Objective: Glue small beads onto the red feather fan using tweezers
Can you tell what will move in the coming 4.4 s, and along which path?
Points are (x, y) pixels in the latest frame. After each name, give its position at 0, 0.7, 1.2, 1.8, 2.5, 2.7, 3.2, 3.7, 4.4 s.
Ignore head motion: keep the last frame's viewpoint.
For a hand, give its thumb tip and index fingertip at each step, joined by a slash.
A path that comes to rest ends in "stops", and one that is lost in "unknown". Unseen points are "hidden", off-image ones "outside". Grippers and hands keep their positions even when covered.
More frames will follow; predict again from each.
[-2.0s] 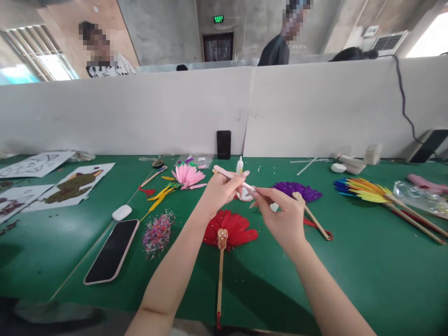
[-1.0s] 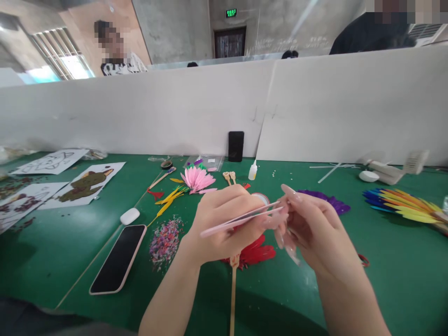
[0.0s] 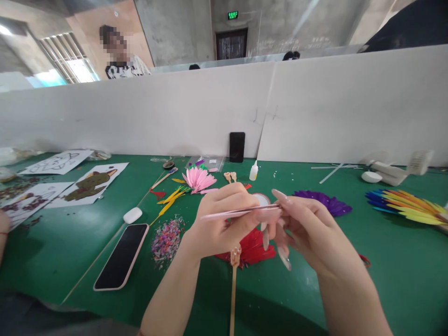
pink tweezers: (241, 213) (234, 212) (251, 239) (251, 238) (240, 218) (240, 219) (243, 218) (244, 218) (244, 212)
left hand: (266, 212)/(262, 218) (261, 210)/(256, 220) (281, 227)/(265, 227) (278, 227)/(268, 230) (265, 215)/(262, 229) (266, 216)/(263, 229) (271, 214)/(266, 226) (271, 214)/(268, 228) (271, 205)/(266, 232)
right hand: (275, 196)/(270, 234) (276, 198)/(274, 225) (280, 195)/(282, 225) (279, 199)/(277, 225) (282, 202)/(287, 234) (284, 202)/(295, 241) (287, 199)/(300, 238) (286, 198)/(298, 235) (288, 195)/(291, 232)

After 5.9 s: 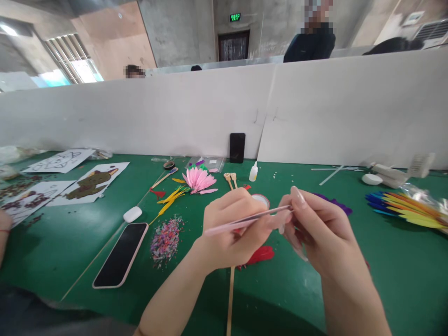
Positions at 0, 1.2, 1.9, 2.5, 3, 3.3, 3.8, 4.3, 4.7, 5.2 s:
pink tweezers: (246, 220) (249, 234) (253, 231) (252, 228) (252, 229) (253, 229) (257, 235) (263, 252) (264, 254) (267, 263)
left hand: (276, 215)/(272, 228) (275, 226)/(272, 234) (284, 229)/(277, 241) (281, 227)/(276, 237) (286, 227)/(277, 238) (280, 226)/(278, 227) (289, 236)/(287, 224) (299, 247)/(291, 227) (297, 244)/(291, 229) (294, 242)/(291, 230)
right hand: (292, 194)/(287, 227) (287, 201)/(299, 241) (300, 200)/(299, 237) (294, 204)/(293, 231) (296, 203)/(291, 231) (300, 198)/(295, 230) (300, 202)/(301, 239) (298, 208)/(308, 246) (297, 209)/(307, 246) (293, 210)/(305, 246)

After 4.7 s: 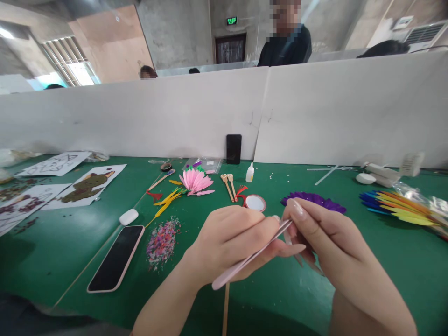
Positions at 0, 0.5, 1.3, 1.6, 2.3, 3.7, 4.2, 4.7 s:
pink tweezers: (253, 253) (255, 262) (242, 244) (249, 248) (246, 241) (232, 221) (237, 254) (239, 261)
left hand: (283, 243)/(279, 228) (280, 241)/(279, 229) (270, 235)/(274, 225) (278, 239)/(277, 226) (274, 233)/(277, 221) (260, 223)/(269, 222) (273, 244)/(272, 231) (273, 250)/(275, 237)
right hand: (286, 209)/(296, 245) (282, 210)/(293, 244) (290, 203)/(292, 240) (288, 205)/(289, 235) (292, 200)/(285, 228) (288, 209)/(286, 248) (284, 210)/(294, 246) (283, 222)/(292, 251)

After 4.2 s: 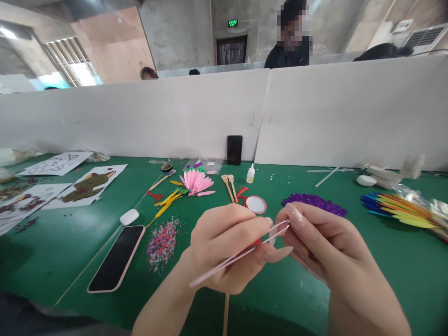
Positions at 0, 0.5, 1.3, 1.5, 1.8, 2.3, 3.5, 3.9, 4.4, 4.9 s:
pink tweezers: (239, 254) (241, 261) (231, 250) (239, 254) (246, 260) (241, 256) (247, 263) (245, 259) (240, 242) (228, 237)
left hand: (275, 244)/(274, 232) (276, 250)/(277, 237) (263, 235)/(266, 228) (272, 244)/(271, 233) (283, 250)/(274, 233) (274, 243)/(274, 234) (281, 252)/(277, 235) (278, 249)/(279, 241) (275, 238)/(287, 242) (262, 228)/(267, 232)
right hand: (286, 211)/(296, 247) (285, 223)/(294, 252) (283, 220)/(291, 251) (281, 214)/(295, 247) (282, 213)/(300, 249) (281, 215)/(301, 257) (283, 211)/(297, 250) (281, 214)/(301, 253) (281, 215)/(293, 255) (286, 215)/(293, 255)

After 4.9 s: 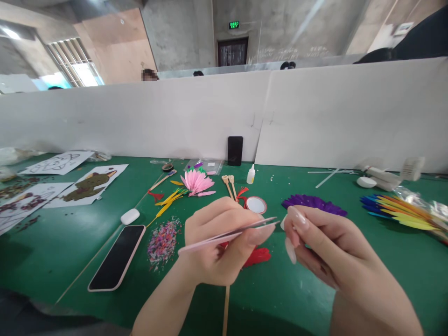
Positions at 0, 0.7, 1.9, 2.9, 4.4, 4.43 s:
pink tweezers: (229, 235) (246, 245) (242, 197) (248, 199) (181, 211) (179, 212)
white glue bottle: hidden hidden hidden (293, 226) (268, 234) (265, 235)
left hand: (263, 227)/(267, 230) (278, 245)/(278, 234) (254, 194)/(256, 212) (258, 188)/(259, 214) (184, 196)/(208, 210) (181, 196)/(207, 212)
right hand: (287, 215)/(293, 254) (283, 211)/(295, 248) (288, 199)/(290, 234) (280, 213)/(278, 216) (258, 247)/(252, 225) (255, 248)/(250, 226)

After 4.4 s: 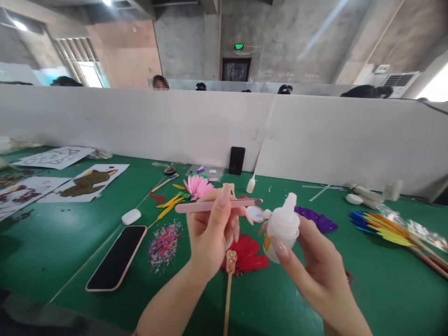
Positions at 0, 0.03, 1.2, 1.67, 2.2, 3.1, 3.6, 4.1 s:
pink tweezers: (218, 205) (217, 206) hidden hidden hidden (221, 243) hidden hidden
white glue bottle: (281, 231) (280, 232) (285, 232) (285, 235) (287, 237) (297, 232) (293, 242) (292, 245)
right hand: (272, 244)/(269, 223) (269, 244)/(267, 224) (263, 237)/(277, 229) (266, 240)/(278, 229) (270, 242)/(282, 238) (274, 238)/(289, 230) (276, 245)/(283, 238) (277, 248)/(283, 240)

